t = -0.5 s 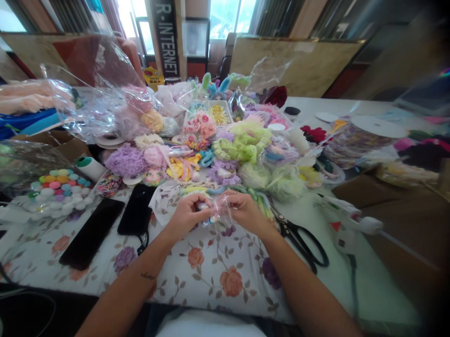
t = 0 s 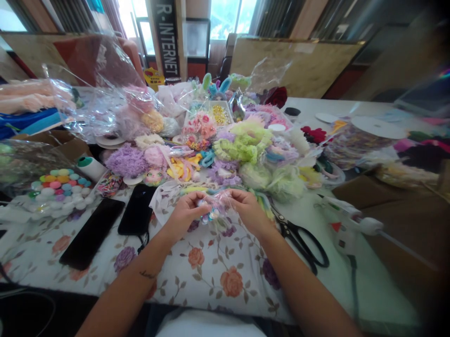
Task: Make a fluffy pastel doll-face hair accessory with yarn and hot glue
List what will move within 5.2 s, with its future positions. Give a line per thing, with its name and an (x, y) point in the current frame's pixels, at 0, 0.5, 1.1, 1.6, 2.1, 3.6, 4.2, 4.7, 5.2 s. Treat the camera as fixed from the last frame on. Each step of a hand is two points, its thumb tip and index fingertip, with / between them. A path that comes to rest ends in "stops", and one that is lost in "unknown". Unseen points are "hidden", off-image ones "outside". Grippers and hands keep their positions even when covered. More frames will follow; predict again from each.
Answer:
small clear plastic bag of pastel charms: (216, 207) (215, 204) (212, 197) (204, 189) (206, 191) (216, 208) stops
left hand: (213, 206)/(210, 201) (214, 215)/(214, 196) (207, 203)/(204, 188) (202, 198)/(196, 184) (204, 200)/(199, 186) (215, 216)/(214, 198) stops
right hand: (222, 197)/(222, 203) (224, 195)/(227, 203) (232, 188)/(234, 195) (242, 197)/(241, 203) (249, 211)/(253, 218) (220, 213)/(216, 211) (219, 210)/(215, 209) (217, 217)/(213, 211) (228, 215)/(228, 205)

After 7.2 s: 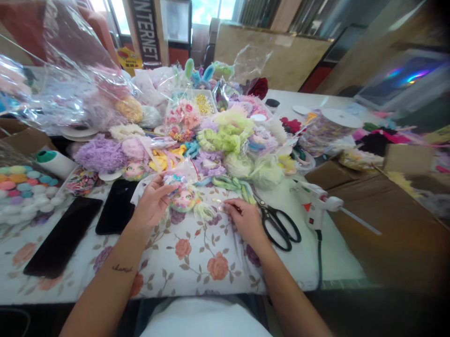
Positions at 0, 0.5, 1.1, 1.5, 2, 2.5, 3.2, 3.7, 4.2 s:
small clear plastic bag of pastel charms: (181, 175) (200, 192) (208, 180) (199, 134) (174, 123) (172, 136) stops
left hand: (177, 184)/(171, 171) (191, 195)/(190, 180) (186, 188)/(185, 180) (172, 182)/(170, 177) (174, 183)/(173, 177) (155, 175)/(163, 181) (201, 202)/(202, 210) (213, 211)/(213, 214) (213, 212)/(211, 216)
right hand: (227, 204)/(221, 204) (223, 201)/(222, 193) (230, 170)/(230, 174) (204, 133)/(204, 139) (179, 126)/(181, 125) (215, 148)/(214, 150) (222, 207)/(225, 210) (215, 210)/(217, 214) (215, 212)/(217, 217)

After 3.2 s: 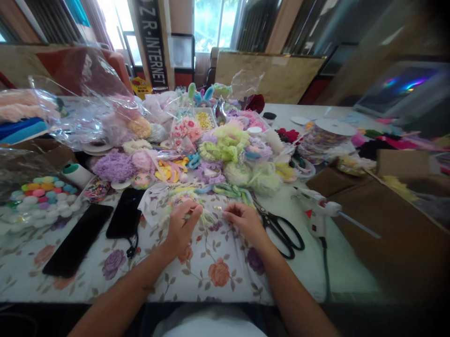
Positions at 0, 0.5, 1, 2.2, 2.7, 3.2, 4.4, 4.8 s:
left hand: (201, 207)/(202, 215) (212, 215)/(212, 218) (212, 216)/(211, 221) (200, 206)/(201, 206) (198, 205)/(200, 206) (207, 208)/(208, 211) (207, 210)/(206, 215) (206, 208)/(205, 214)
right hand: (222, 213)/(225, 216) (214, 214)/(216, 219) (213, 217)/(217, 222) (226, 212)/(225, 216) (214, 207)/(212, 208) (209, 206)/(208, 206) (207, 210)/(209, 216) (206, 210)/(206, 214)

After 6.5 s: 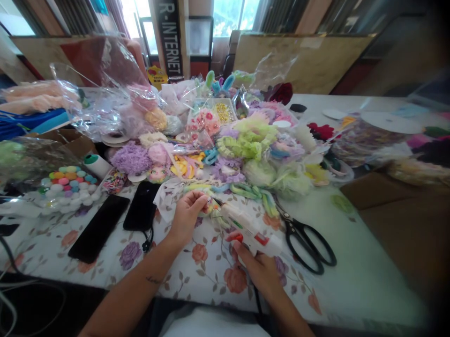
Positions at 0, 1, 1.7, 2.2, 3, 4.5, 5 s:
white hot glue gun: (247, 230) (248, 230) (248, 231) (272, 243) (264, 263) (264, 264) (392, 247)
tiny pale charm: (208, 198) (210, 199) (212, 200) (212, 207) (211, 222) (211, 221) hidden
left hand: (207, 195)/(206, 201) (210, 197)/(207, 203) (211, 198)/(209, 203) (201, 224)/(205, 226) (204, 227)/(218, 242) (204, 224)/(209, 228) unknown
right hand: (234, 239)/(229, 237) (235, 237)/(238, 257) (235, 237)/(230, 234) (253, 246)/(245, 249) (248, 267)/(249, 283) (248, 267)/(245, 274) (348, 239)/(341, 242)

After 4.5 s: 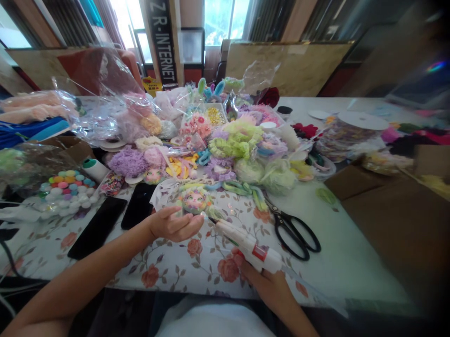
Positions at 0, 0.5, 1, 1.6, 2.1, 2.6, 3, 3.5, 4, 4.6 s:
white hot glue gun: (247, 246) (359, 227) (349, 220) (336, 211) stops
doll face with pastel yarn hair: (194, 199) (194, 199) (194, 199) (194, 199) (193, 201) (197, 198) (207, 192) (209, 192) (208, 191) (204, 189)
tiny pale charm: (202, 214) hidden hidden hidden hidden hidden (202, 197) (206, 197) stops
right hand: (238, 255)/(236, 262) (327, 225)/(323, 230) unknown

